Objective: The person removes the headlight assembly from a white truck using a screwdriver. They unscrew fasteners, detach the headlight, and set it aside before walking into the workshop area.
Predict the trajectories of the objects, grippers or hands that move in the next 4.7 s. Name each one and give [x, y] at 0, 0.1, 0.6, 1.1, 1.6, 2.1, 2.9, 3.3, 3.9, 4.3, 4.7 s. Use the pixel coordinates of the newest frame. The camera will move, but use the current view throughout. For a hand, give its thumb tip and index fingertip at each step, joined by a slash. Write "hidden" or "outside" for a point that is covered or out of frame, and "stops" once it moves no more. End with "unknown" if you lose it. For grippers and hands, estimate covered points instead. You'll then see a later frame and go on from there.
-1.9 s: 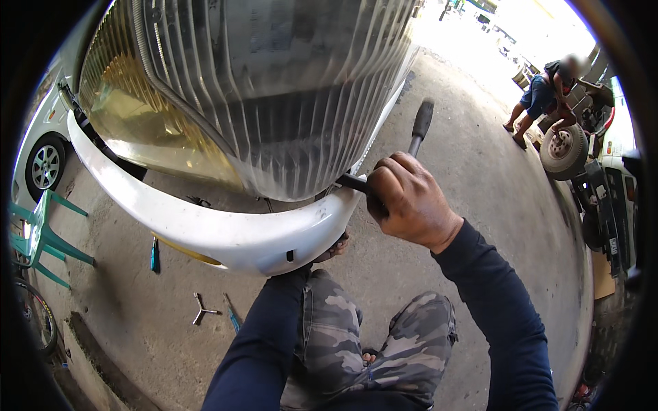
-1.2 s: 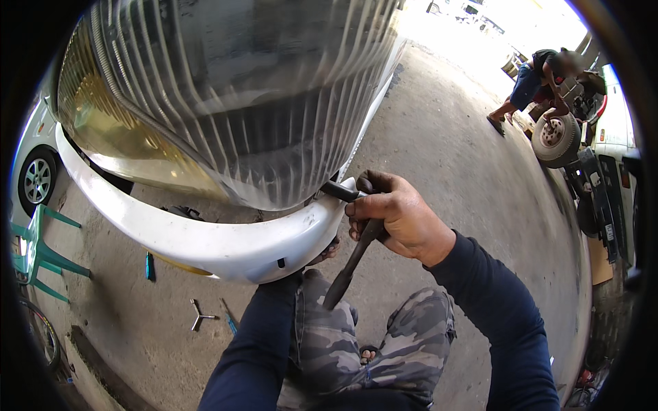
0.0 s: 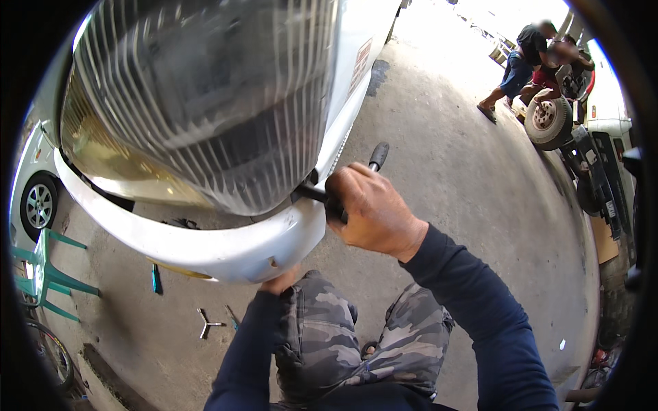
ratchet wrench: [370, 171] [377, 168] [404, 181] [370, 242] [386, 229] [339, 294] stops
long black socket: [311, 192] [313, 191] [355, 187] [376, 186] [385, 190] [367, 197] [311, 208] [315, 201] [337, 183] [351, 181] [334, 190]
left hand: [294, 260]/[293, 255] [293, 289]/[284, 279] [352, 225]/[366, 185] [362, 211]/[379, 181] [367, 202]/[387, 178] [348, 205]/[367, 180] [233, 253]/[206, 241] [230, 257]/[206, 244] [262, 230]/[232, 218] [278, 232]/[245, 217] [249, 243]/[222, 231]
right hand: [330, 208]/[330, 188] [336, 208]/[337, 187] [353, 211]/[365, 185] [395, 203]/[362, 196] [401, 209]/[388, 205] [377, 206]/[366, 212] [323, 209]/[323, 206] [328, 187]/[322, 194] [353, 177]/[350, 171] [371, 182]/[363, 179] [349, 190]/[346, 185]

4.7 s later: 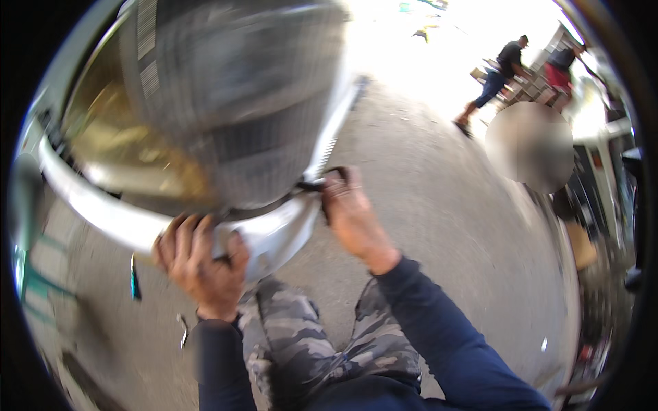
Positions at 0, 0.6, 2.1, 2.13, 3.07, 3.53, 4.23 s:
long black socket: [311, 186] [276, 219] [305, 193] [308, 193] [352, 177] [360, 177] [347, 170]
left hand: [233, 230]/[208, 219] [197, 269]/[176, 260] [226, 249]/[197, 234] [229, 248]/[200, 233] [314, 216]/[303, 185] [329, 210]/[306, 183] [329, 205]/[309, 182]
right hand: [326, 185]/[323, 182] [287, 210]/[284, 217] [329, 188]/[321, 191] [332, 186]/[324, 188] [356, 178]/[356, 177] [359, 185]/[365, 175] [347, 186]/[350, 175]

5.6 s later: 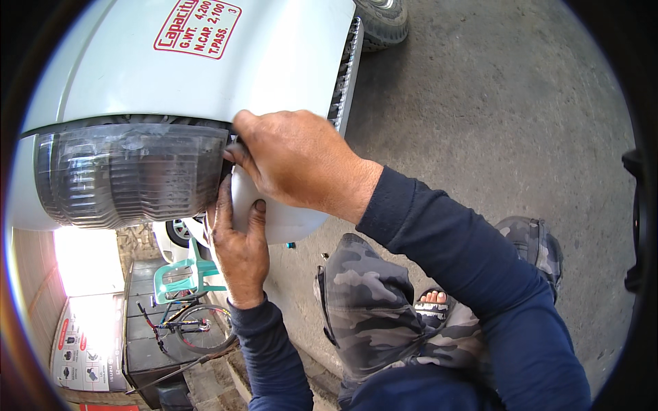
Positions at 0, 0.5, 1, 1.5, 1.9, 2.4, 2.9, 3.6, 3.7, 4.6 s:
long black socket: [234, 144] [219, 154] [232, 148] [236, 144] [226, 152] [227, 166] [234, 160] [232, 162] [227, 163] [230, 148]
left hand: [261, 200]/[230, 177] [257, 205]/[226, 181] [257, 204]/[226, 177] [254, 213]/[224, 181] stops
right hand: [253, 161]/[253, 136] [213, 160]/[226, 133] [235, 155]/[243, 134] [264, 162]/[258, 139] [247, 174]/[242, 141] [230, 175]/[230, 148] [262, 187]/[254, 154] [262, 185]/[249, 150] [254, 188]/[238, 151] [247, 155]/[239, 134]

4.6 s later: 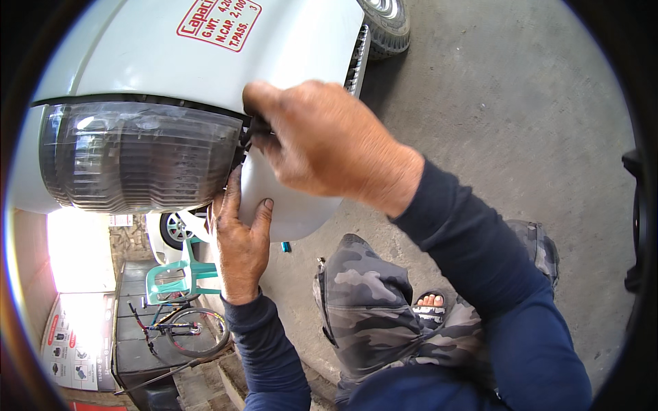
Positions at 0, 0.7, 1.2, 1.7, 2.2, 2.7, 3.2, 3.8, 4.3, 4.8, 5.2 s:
long black socket: [258, 125] [250, 140] [371, 46] [456, 253] stops
left hand: [267, 201]/[239, 170] [276, 196]/[243, 166] [269, 196]/[237, 166] [230, 215]/[196, 192] [218, 245]/[174, 215] [218, 267]/[184, 235] [194, 262]/[182, 243] [194, 251]/[184, 248] [181, 265]/[179, 257] [170, 267]/[164, 256] [153, 263]/[159, 248]
right hand: [271, 136]/[265, 115] [271, 137]/[276, 118] [365, 60]/[357, 58] [407, 221]/[417, 218] [171, 163]/[185, 139] [162, 179]/[180, 167] [162, 169]/[193, 161] [169, 159]/[200, 157] [172, 159]/[204, 159] [169, 173]/[192, 167] [156, 180]/[192, 149]

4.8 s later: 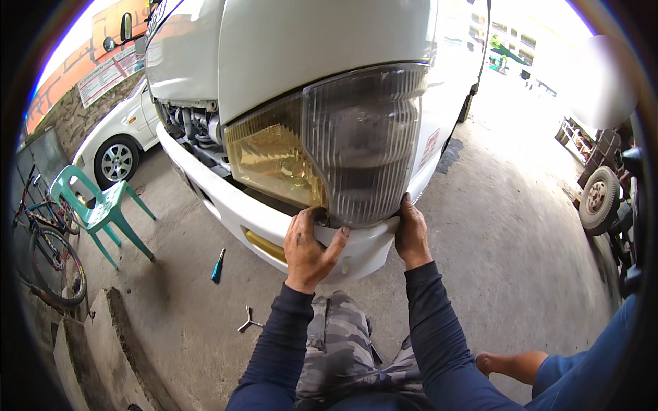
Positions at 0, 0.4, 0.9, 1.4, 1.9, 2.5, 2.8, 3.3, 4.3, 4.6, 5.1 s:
clear corner headlight assembly: [362, 142] [362, 142] [362, 142] [401, 129] [387, 162] [381, 164] [381, 161] [413, 151] [431, 140] stops
left hand: [343, 230]/[321, 213] [364, 219]/[344, 209] [391, 120]/[337, 92] [470, 84]/[450, 43] [444, 112]/[436, 76] [408, 91]/[386, 96] [400, 80]/[375, 94] [393, 84]/[376, 107] [401, 97]/[408, 116] [394, 104]/[388, 125] [369, 107]/[380, 124]
right hand: [409, 195]/[388, 196] [416, 194]/[400, 191] [433, 174]/[414, 181] [449, 163]/[429, 169] [431, 166]/[417, 179] [440, 161]/[424, 177] [439, 159]/[427, 173] [434, 164]/[429, 172] [442, 164]/[433, 170] [440, 164]/[430, 167] [437, 170]/[430, 170]

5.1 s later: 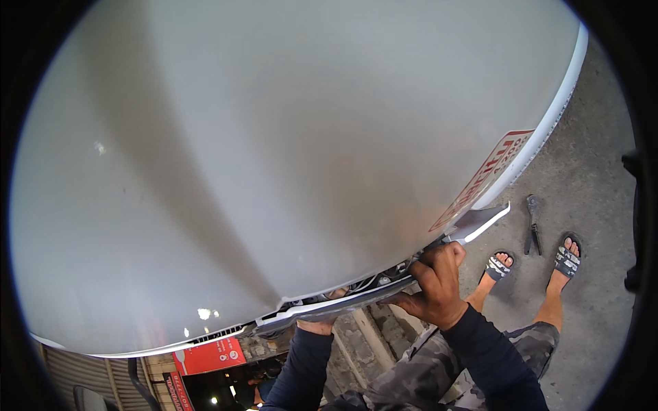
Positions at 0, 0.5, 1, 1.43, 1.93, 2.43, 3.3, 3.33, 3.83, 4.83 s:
clear corner headlight assembly: [339, 306] [340, 295] [310, 275] [317, 278] [317, 310] [341, 355] [365, 302] [369, 301] [379, 286] [368, 241]
left hand: [291, 275]/[309, 273] [290, 280]/[312, 262] [283, 272]/[303, 251] [281, 259]/[307, 231] [283, 281]/[310, 258] [301, 335]/[327, 318] [316, 300]/[336, 290] [317, 299]/[339, 289] [318, 279]/[336, 272] [328, 243]/[341, 239]
right hand: [385, 299]/[411, 266] [383, 305]/[414, 264] [278, 329]/[303, 298] [267, 308]/[301, 284] [289, 352]/[328, 324] [324, 390]/[350, 370] [511, 307]/[517, 304] [511, 306]/[518, 305] [508, 295]/[514, 289] [494, 218]/[498, 216]

